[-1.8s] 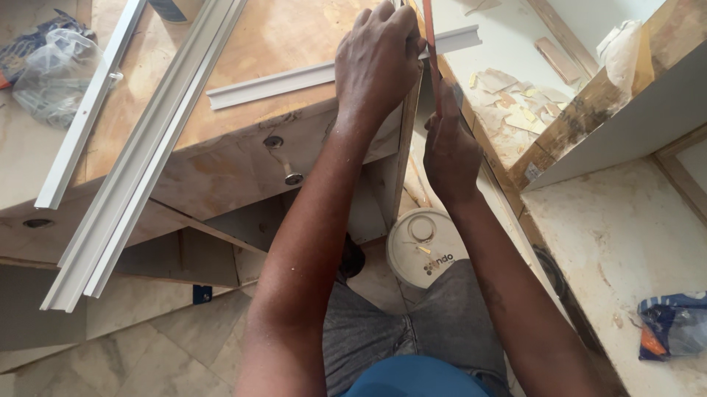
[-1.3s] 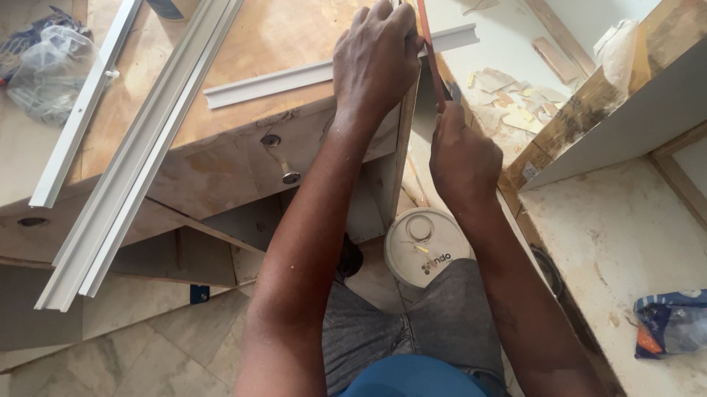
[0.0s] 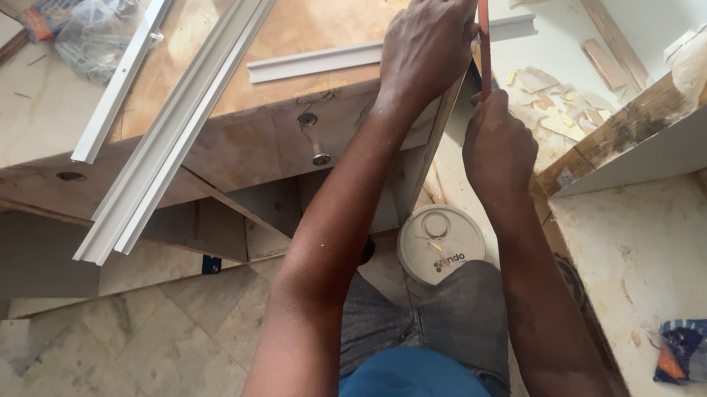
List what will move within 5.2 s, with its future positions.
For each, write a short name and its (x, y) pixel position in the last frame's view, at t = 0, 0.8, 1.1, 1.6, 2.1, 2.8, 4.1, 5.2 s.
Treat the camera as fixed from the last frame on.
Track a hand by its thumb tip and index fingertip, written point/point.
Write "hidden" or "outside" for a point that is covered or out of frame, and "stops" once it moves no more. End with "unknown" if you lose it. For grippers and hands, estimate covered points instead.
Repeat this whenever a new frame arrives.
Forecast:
red hacksaw: (486, 64) (492, 42) (485, 50) (486, 37) (482, 42) (486, 72) (485, 56) (482, 41)
left hand: (468, 27)/(463, 19) (467, 23)/(461, 11) (467, 23)/(460, 4) (469, 24)/(467, 8) (461, 28)/(460, 20) (469, 22)/(458, 13) (462, 21)/(460, 18) (468, 27)/(461, 19)
right hand: (479, 104)/(486, 103) (485, 122)/(511, 66) (485, 138)/(501, 78) (488, 129)/(503, 62) (486, 131)/(500, 65) (487, 125)/(502, 112) (485, 106)/(497, 97) (481, 95)/(497, 66)

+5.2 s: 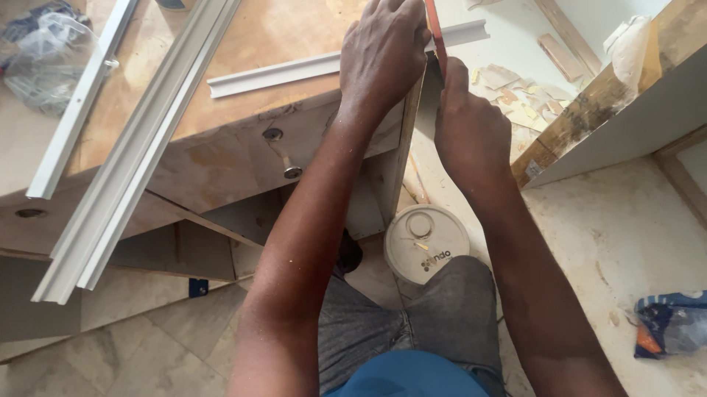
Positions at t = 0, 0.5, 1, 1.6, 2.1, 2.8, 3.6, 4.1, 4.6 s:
short aluminium channel: (336, 63) (336, 57) (337, 64) (334, 57) (334, 60) (338, 59) (346, 39) (345, 39) (343, 53)
red hacksaw: (439, 42) (450, 100) (439, 42) (448, 92) (449, 91) (498, 159) (491, 167) (488, 171) (498, 154)
left hand: (423, 29)/(416, 22) (414, 28)/(415, 19) (424, 29)/(416, 25) (421, 25)/(412, 26) (421, 22)/(411, 17) (427, 41)/(420, 28) (426, 47)/(425, 34) (434, 63)/(426, 28) (433, 24)/(425, 22)
right hand: (444, 94)/(456, 65) (456, 155)/(470, 125) (445, 98)/(456, 75) (455, 145)/(466, 113) (453, 136)/(464, 115) (488, 203)/(491, 191) (481, 208)/(484, 199) (478, 212)/(483, 203) (487, 201)/(498, 181)

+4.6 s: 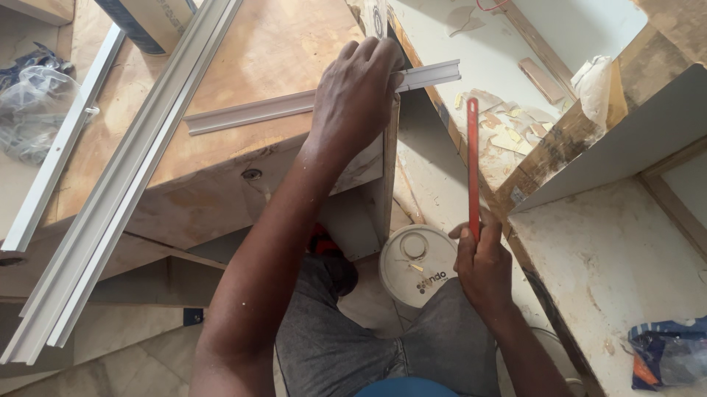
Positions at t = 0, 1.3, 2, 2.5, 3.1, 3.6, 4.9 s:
short aluminium channel: (313, 101) (314, 103) (310, 107) (308, 108) (304, 83) (303, 79) (304, 74)
red hacksaw: (474, 185) (416, 110) (403, 77) (405, 93) (397, 65) (399, 59) (408, 94)
left hand: (397, 72)/(389, 70) (382, 75)/(381, 57) (388, 67)/(377, 70) (383, 65)/(373, 64) (379, 42)/(373, 36) (382, 40)/(377, 47) (387, 38)/(380, 50)
right hand: (466, 232)/(476, 211) (430, 193)/(432, 140) (418, 150)/(417, 97) (416, 144)/(427, 89) (402, 94)/(416, 97) (401, 93)/(412, 98) (410, 126)/(423, 107)

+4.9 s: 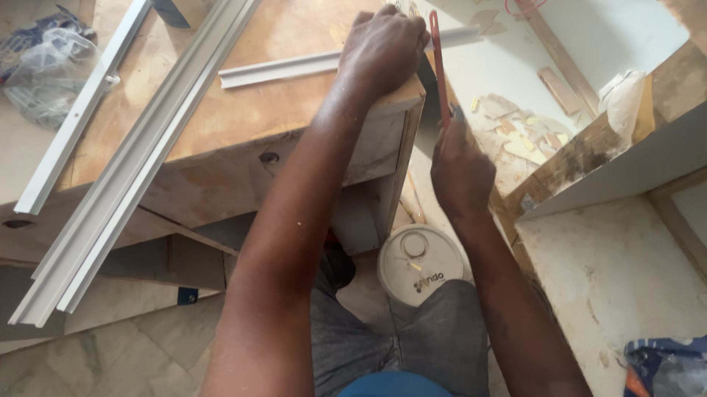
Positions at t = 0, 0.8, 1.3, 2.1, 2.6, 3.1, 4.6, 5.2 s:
red hacksaw: (443, 90) (444, 58) (442, 68) (441, 58) (446, 62) (445, 58) (442, 52) (446, 80)
right hand: (442, 123)/(456, 105) (439, 101)/(448, 105) (440, 103)/(450, 109) (440, 94)/(451, 97) (444, 96)/(455, 103) (444, 90)/(455, 93) (442, 81)/(451, 87) (441, 117)/(450, 123)

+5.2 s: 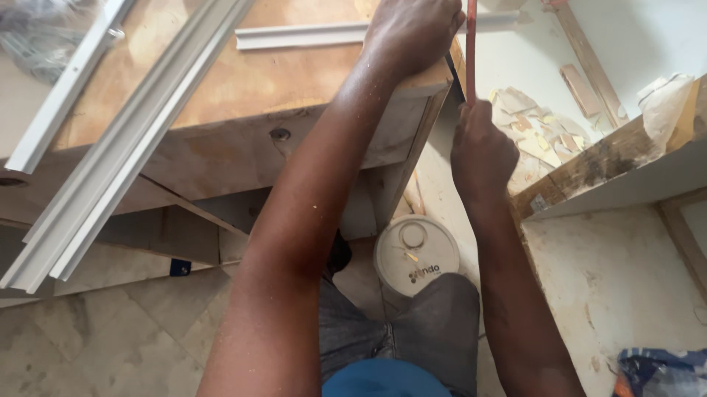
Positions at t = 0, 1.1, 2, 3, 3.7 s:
red hacksaw: (471, 72) (470, 52) (468, 34) (482, 82) (474, 86)
right hand: (461, 110)/(470, 118) (463, 92)/(467, 98) (463, 71)/(472, 72) (471, 127)/(477, 126) (464, 132)/(468, 133)

